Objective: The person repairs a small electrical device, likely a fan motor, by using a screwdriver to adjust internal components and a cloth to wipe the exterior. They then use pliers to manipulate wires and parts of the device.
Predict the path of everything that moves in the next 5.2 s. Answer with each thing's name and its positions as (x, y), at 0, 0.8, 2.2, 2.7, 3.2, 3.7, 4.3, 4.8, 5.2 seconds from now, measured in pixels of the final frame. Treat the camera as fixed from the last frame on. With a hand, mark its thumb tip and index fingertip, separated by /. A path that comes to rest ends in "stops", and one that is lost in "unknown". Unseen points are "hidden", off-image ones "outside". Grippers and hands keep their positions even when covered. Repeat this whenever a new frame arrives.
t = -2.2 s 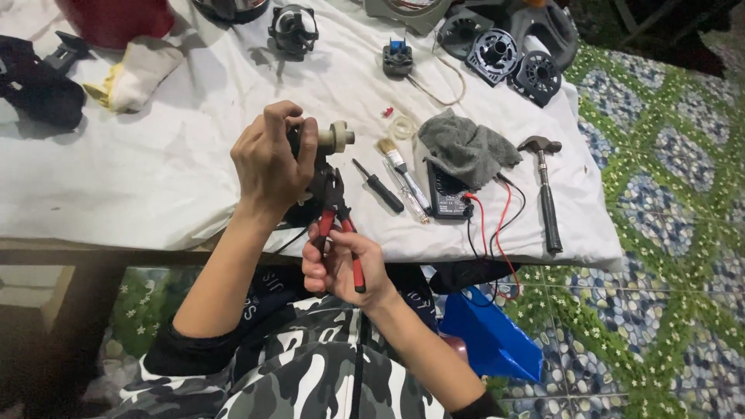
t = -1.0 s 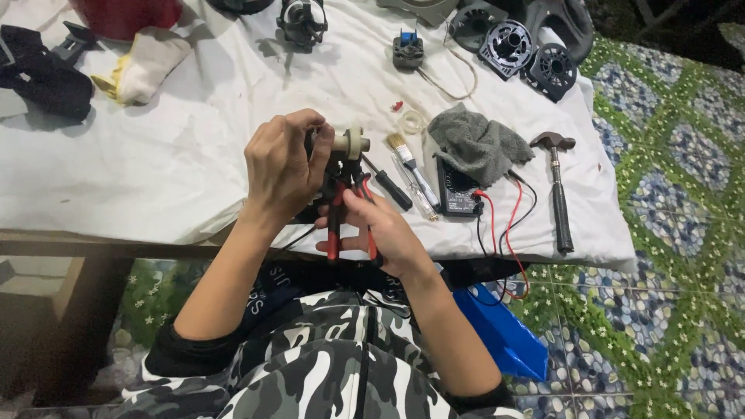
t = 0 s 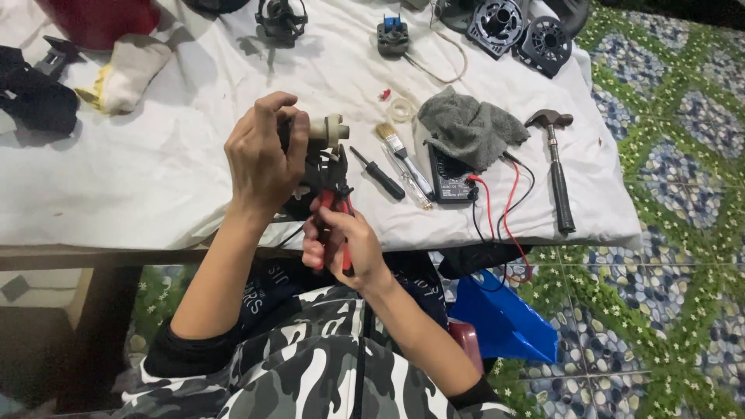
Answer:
red and black handled pliers: (334, 207) (333, 208) (384, 168) (395, 179) (395, 179) (393, 175) (394, 160) (354, 219) (343, 221)
black motor device with beige shaft: (307, 163) (307, 165) (308, 169) (307, 168) (307, 168) (311, 168) (304, 167) (285, 171) (283, 174)
left hand: (302, 115)/(292, 102) (303, 116)/(295, 106) (306, 116)/(297, 107) (306, 117)/(296, 107) (305, 121)/(292, 111) (305, 118)/(292, 111) (305, 116)/(291, 112) (292, 116)/(281, 107) (290, 115)/(296, 122)
right hand: (318, 210)/(312, 206) (327, 213)/(306, 195) (356, 176)/(381, 145) (340, 157)/(336, 157) (347, 156)/(339, 155) (382, 192)/(405, 173) (394, 175)/(403, 175) (376, 236)/(356, 212) (357, 232)/(341, 217)

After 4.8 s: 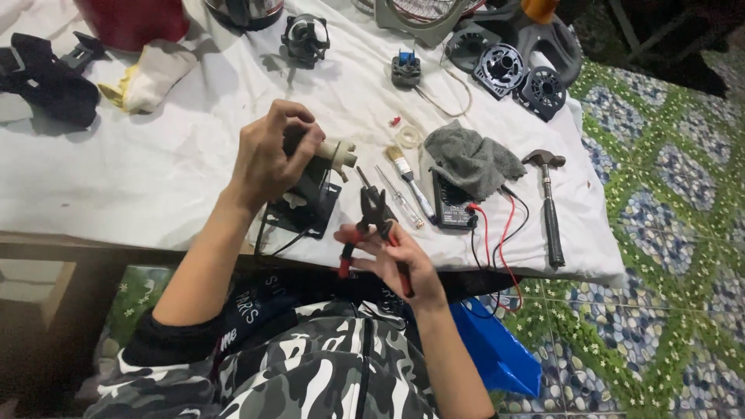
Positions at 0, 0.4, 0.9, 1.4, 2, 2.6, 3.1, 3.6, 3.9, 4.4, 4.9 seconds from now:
red and black handled pliers: (374, 230) (360, 232) (359, 223) (368, 212) (341, 264) (351, 279) (368, 288) (375, 287) (375, 283) (380, 267) (381, 255)
black motor device with beige shaft: (310, 180) (307, 183) (310, 184) (311, 185) (306, 189) (311, 198) (328, 205) (333, 206) (336, 205) stops
left hand: (322, 131)/(313, 121) (322, 129)/(323, 136) (321, 127)/(320, 137) (326, 127)/(312, 148) (323, 119)/(308, 147) (332, 126)/(325, 142) (350, 137)/(347, 145) (359, 140)/(353, 149) (357, 138)/(354, 145) stops
right hand: (389, 249)/(371, 226) (370, 244)/(355, 230) (362, 232)/(363, 234) (363, 225)/(370, 226) (349, 258)/(336, 262) (359, 279)/(352, 288) (372, 291)/(368, 299) (377, 299)/(376, 300) (379, 293)/(381, 301) (392, 277)/(378, 275) (395, 264)/(388, 269)

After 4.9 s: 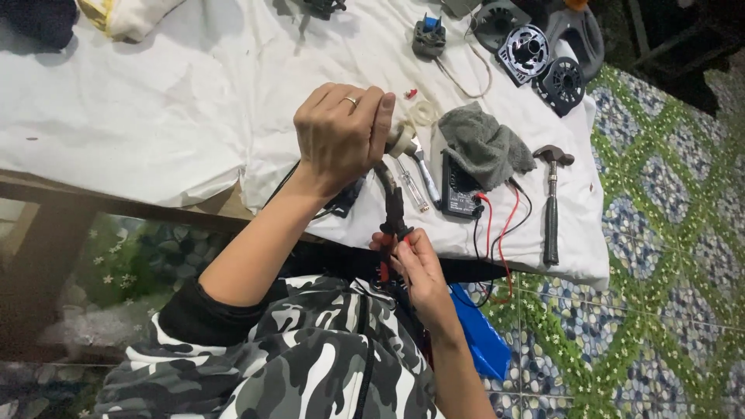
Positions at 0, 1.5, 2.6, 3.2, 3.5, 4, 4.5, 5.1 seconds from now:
red and black handled pliers: (393, 235) (343, 191) (356, 205) (373, 198) (370, 173) (363, 168) (361, 149) (366, 146)
black motor device with beige shaft: (352, 170) (315, 102) (331, 113) (329, 114) (319, 111) (312, 110) stops
left hand: (393, 99)/(377, 111) (340, 2)/(329, 31) (364, 24)/(354, 45) (367, 25)/(344, 44) (360, 29)/(332, 50) (355, 31)/(327, 49) (356, 37)/(332, 50) (376, 65)/(365, 48)
right hand: (404, 246)/(395, 250) (336, 199)/(329, 205) (348, 221)/(339, 219) (378, 196)/(356, 188) (373, 169)/(352, 170) (366, 164)/(348, 164) (364, 143)/(344, 144) (362, 153)/(362, 145)

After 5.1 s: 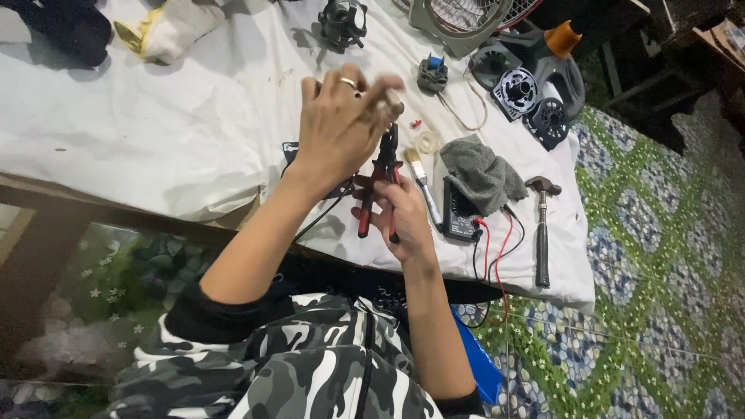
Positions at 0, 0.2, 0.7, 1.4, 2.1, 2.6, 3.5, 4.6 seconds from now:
red and black handled pliers: (383, 177) (385, 180) (385, 176) (386, 176) (383, 182) (383, 188) (394, 204) (405, 177)
black motor device with beige shaft: (338, 140) (340, 139) (337, 141) (339, 140) (344, 143) (346, 144) (351, 146) (356, 144)
left hand: (398, 108)/(389, 92) (387, 129)/(378, 128) (382, 123)/(379, 129) (379, 124)/(380, 130) (381, 134)/(381, 134) (384, 140)/(381, 138) (388, 145)/(384, 144) (396, 143)/(385, 144)
right hand: (379, 183)/(378, 175) (377, 191)/(378, 183) (378, 191)/(382, 184) (377, 171)/(376, 176) (391, 173)/(377, 183) (389, 185)/(375, 191) (395, 209)/(387, 209) (399, 165)/(411, 156)

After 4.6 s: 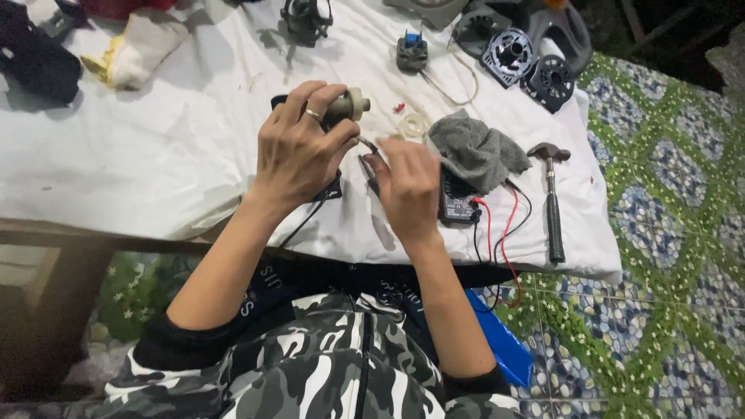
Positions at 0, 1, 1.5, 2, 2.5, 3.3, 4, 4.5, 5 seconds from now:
red and black handled pliers: (378, 166) (412, 217) (388, 183) (386, 185) (404, 175) (367, 197) stops
left hand: (359, 133)/(347, 136) (357, 126)/(349, 133) (357, 129)/(348, 134) (359, 134)/(348, 132) (351, 136)/(345, 134) (348, 129)/(350, 129) (344, 132)/(352, 128) (338, 131)/(354, 128) (342, 127)/(354, 108)
right hand: (368, 156)/(379, 144) (354, 146)/(365, 145) (365, 173)/(383, 159) (375, 207)/(391, 187) (397, 184)/(403, 190) (372, 205)/(353, 183) (370, 196)/(357, 187) (370, 192)/(358, 190) (367, 195)/(357, 204)

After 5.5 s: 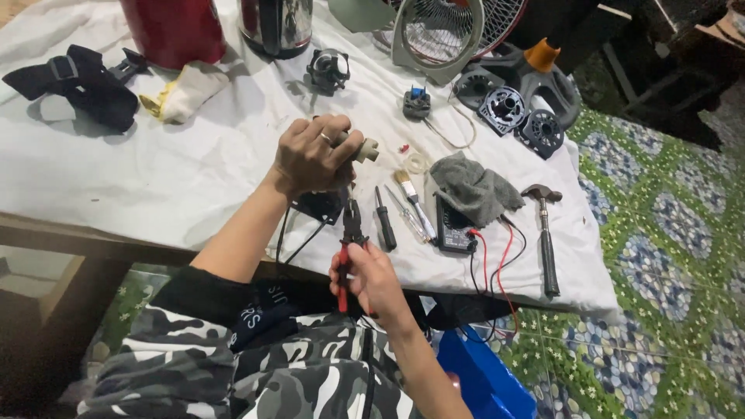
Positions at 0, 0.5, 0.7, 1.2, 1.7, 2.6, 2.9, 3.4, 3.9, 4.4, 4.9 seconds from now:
red and black handled pliers: (353, 244) (357, 251) (356, 254) (353, 249) (352, 251) (360, 255) (374, 253) (365, 233) (359, 204) (361, 191) (358, 187)
black motor device with beige shaft: (326, 177) (332, 184) (330, 185) (333, 181) (338, 183) (343, 185) (333, 182) (321, 172) (309, 170) (306, 169) (300, 170)
left hand: (356, 159)/(356, 136) (360, 162)/(363, 141) (353, 161)/(362, 142) (384, 134)/(371, 125) (359, 113)/(354, 130) (362, 116)/(356, 135) (360, 112)/(359, 117) (363, 107)/(340, 122) (363, 113)/(341, 122) stops
right hand: (350, 243)/(338, 259) (349, 256)/(344, 267) (357, 253)/(346, 260) (353, 247)/(343, 258) (350, 249)/(348, 257) (355, 260)/(354, 263) (376, 254)/(369, 261) (364, 229)/(356, 233) (364, 198)/(350, 207) (365, 183)/(346, 194) (354, 183)/(353, 182)

